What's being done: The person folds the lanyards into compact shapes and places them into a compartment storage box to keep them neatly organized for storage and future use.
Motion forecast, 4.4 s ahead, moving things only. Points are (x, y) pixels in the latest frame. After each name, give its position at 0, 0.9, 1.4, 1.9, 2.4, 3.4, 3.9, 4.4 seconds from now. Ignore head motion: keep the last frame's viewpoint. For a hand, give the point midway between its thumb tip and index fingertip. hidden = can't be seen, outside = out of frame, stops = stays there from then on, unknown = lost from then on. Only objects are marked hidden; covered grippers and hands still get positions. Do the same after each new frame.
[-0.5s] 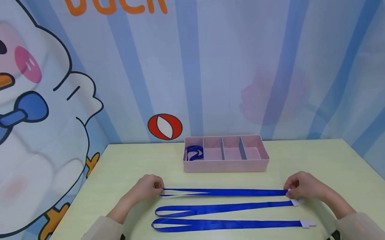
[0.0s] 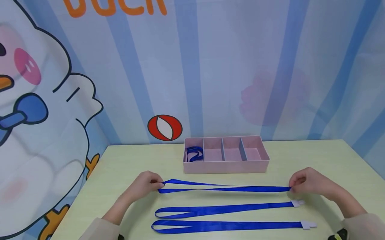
blue lanyard with white clip: (229, 189) (227, 174) (228, 173) (229, 175) (230, 168) (229, 183) (229, 193) (227, 184)
left hand: (166, 180) (159, 171) (162, 166) (162, 166) (161, 162) (182, 151) (202, 157) (221, 160)
right hand: (281, 184) (288, 170) (288, 169) (290, 169) (293, 161) (270, 147) (247, 151) (230, 156)

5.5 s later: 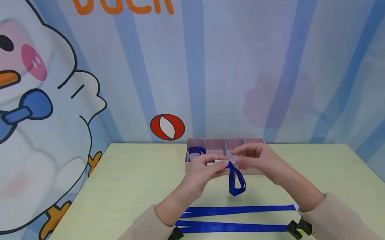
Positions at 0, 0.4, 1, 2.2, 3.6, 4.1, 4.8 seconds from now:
blue lanyard with white clip: (234, 178) (231, 176) (232, 168) (234, 163) (242, 166) (237, 170) (242, 166)
left hand: (224, 156) (221, 153) (210, 153) (201, 154) (204, 166) (198, 165) (207, 169)
right hand: (228, 154) (228, 166) (239, 168) (257, 158) (266, 152) (265, 166) (268, 151)

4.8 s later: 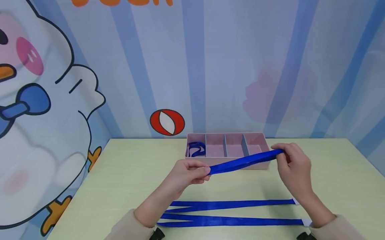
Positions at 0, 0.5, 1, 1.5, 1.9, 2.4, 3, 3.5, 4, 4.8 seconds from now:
blue lanyard with white clip: (242, 162) (236, 167) (238, 166) (235, 164) (236, 164) (236, 164) (236, 164) (238, 164) (239, 166) (239, 168)
left hand: (207, 165) (199, 161) (202, 163) (200, 162) (201, 162) (201, 161) (202, 161) (205, 162) (210, 162) (220, 162)
right hand: (269, 147) (264, 167) (265, 157) (261, 157) (261, 157) (260, 158) (261, 157) (259, 156) (255, 156) (247, 158)

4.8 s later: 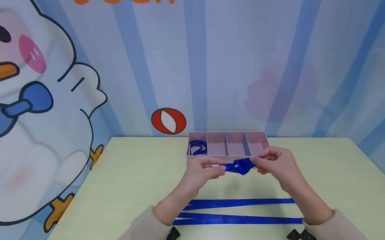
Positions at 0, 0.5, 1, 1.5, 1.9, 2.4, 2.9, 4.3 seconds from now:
left hand: (221, 161) (226, 162) (229, 162) (230, 161) (230, 160) (231, 159) (226, 161) (227, 164)
right hand: (248, 157) (242, 159) (236, 160) (233, 158) (232, 159) (231, 161) (234, 165) (246, 151)

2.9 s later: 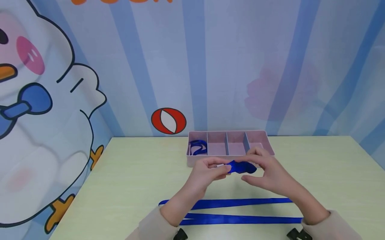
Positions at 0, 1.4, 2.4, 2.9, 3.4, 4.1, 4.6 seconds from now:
left hand: (226, 161) (227, 164) (219, 164) (220, 162) stops
right hand: (235, 165) (246, 151) (244, 165) (247, 164) (245, 156) (246, 158) (247, 160)

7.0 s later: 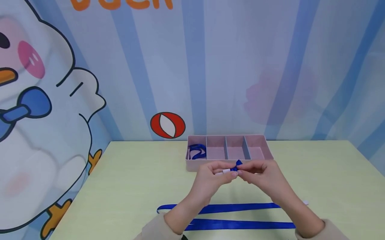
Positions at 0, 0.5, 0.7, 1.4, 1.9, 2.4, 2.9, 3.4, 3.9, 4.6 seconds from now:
blue lanyard with white clip: (236, 167) (236, 166) (237, 169) (240, 172) (239, 172) stops

